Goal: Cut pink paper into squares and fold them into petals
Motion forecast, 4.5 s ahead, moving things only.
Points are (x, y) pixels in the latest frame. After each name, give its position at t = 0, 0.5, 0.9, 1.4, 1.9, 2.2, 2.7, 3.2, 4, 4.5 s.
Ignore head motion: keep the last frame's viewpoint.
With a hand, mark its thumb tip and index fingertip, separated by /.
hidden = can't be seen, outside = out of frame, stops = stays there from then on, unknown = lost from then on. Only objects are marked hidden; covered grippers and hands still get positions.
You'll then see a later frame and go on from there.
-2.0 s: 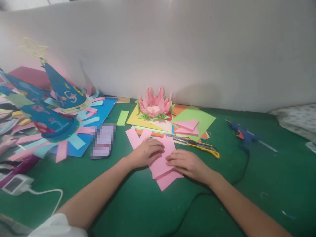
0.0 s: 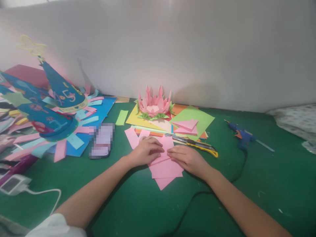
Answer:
right hand: (173, 158)/(166, 156) (173, 158)/(165, 156) (173, 161)/(165, 159) (173, 161)/(166, 160) (169, 166)/(162, 160) (169, 165)/(162, 159) (164, 170)/(157, 164) (162, 171)/(156, 165) (182, 153)/(176, 153) (177, 159)/(168, 156)

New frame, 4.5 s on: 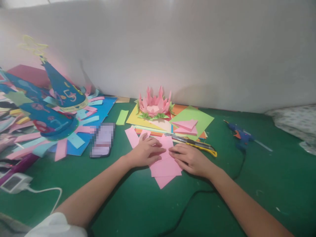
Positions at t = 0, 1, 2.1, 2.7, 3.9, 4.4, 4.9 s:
yellow utility knife: (194, 144) (194, 144) (189, 139) (191, 148) (191, 151) (193, 152) (190, 152)
left hand: (161, 158)/(167, 153) (162, 158)/(167, 153) (161, 159)/(163, 152) (160, 157)/(166, 152) (160, 151)/(167, 152) stops
right hand: (176, 159)/(167, 156) (177, 159)/(171, 161) (189, 141)/(183, 135) (188, 149)/(177, 147) (185, 152)/(176, 153) (187, 153)/(177, 155) (182, 154)/(173, 155)

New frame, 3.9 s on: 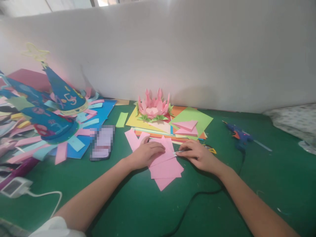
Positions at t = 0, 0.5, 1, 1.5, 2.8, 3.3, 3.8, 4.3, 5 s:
yellow utility knife: (190, 152) (192, 153) (189, 154) (190, 155) (184, 159) (182, 161) stops
right hand: (185, 154)/(175, 155) (186, 155)/(176, 156) (181, 156)/(172, 157) (182, 156)/(173, 158) (175, 161)/(169, 161) (174, 162)/(168, 163) (173, 163)/(166, 164) (173, 163)/(166, 165) (178, 162)/(170, 162)

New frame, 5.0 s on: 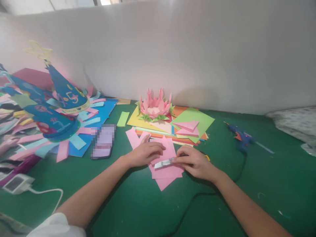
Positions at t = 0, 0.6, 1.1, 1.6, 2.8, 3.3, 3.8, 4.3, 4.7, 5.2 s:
yellow utility knife: (181, 161) (192, 148) (197, 148) stops
folded pink paper triangle: (166, 151) (167, 151) (167, 151) (172, 144) (188, 122) stops
pink paper sheet: (167, 171) (167, 171) (167, 171) (167, 171) (165, 158) (169, 151) (170, 152) (176, 155) (170, 161) (168, 156)
pink paper offcut strip: hidden hidden (162, 159) hidden (133, 136) (129, 136) (130, 141) stops
pink paper strips: (133, 138) (133, 138) (133, 138) hidden (127, 131) (124, 134) (126, 136) stops
left hand: (159, 155)/(163, 157) (163, 167)/(168, 157) (154, 158)/(164, 157) unknown
right hand: (179, 162)/(171, 162) (180, 151)/(173, 147) (174, 155)/(165, 151) (186, 150)/(177, 144) (172, 169)/(163, 155) (177, 159)/(170, 149) (180, 160)/(176, 135) (191, 145)/(174, 143) (175, 153)/(169, 143) (176, 158)/(167, 148)

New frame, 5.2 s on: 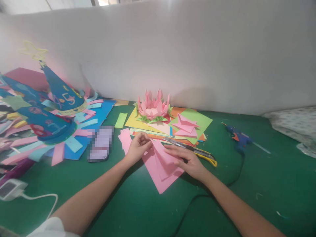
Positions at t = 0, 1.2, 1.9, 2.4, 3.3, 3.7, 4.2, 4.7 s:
pink paper sheet: (165, 160) (171, 168) (172, 163) (171, 163) (171, 165) (171, 165) (172, 166) (170, 168)
left hand: (155, 142)/(148, 140) (165, 155)/(164, 142) (166, 156)/(162, 144) (166, 156)/(160, 150) (165, 158)/(159, 155) (166, 159)/(162, 156) (166, 159)/(169, 158) (161, 160)/(168, 147)
right hand: (174, 160)/(165, 150) (167, 154)/(163, 153) (169, 150)/(168, 147) (171, 148)/(168, 146) (170, 149)/(171, 151) (170, 149)/(171, 151) (172, 145)/(175, 152) (168, 150)/(169, 144)

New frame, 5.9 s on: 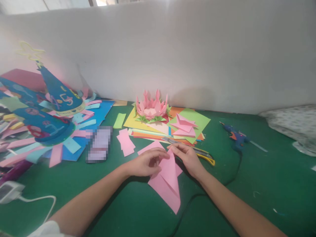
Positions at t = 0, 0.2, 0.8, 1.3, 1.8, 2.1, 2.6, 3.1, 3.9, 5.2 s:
pink paper sheet: (167, 180) (167, 179) (167, 179) (166, 179) (165, 181) (165, 183) (160, 161) (156, 160) (157, 159) (161, 162)
left hand: (160, 169)/(171, 159) (160, 168)/(171, 159) (159, 168)/(170, 160) (158, 168)/(171, 160) (158, 168)/(173, 161) (158, 169)/(173, 162) (154, 156)/(160, 145) (152, 154)/(159, 148) (152, 155)/(157, 144) (151, 154)/(164, 144)
right hand: (171, 147)/(169, 149) (171, 146)/(169, 149) (170, 147)/(169, 150) (172, 148)/(171, 151) (172, 148)/(172, 152) (173, 147)/(175, 153) (165, 159)/(162, 150) (163, 160)/(155, 153) (163, 161)/(160, 158) (167, 159)/(168, 153)

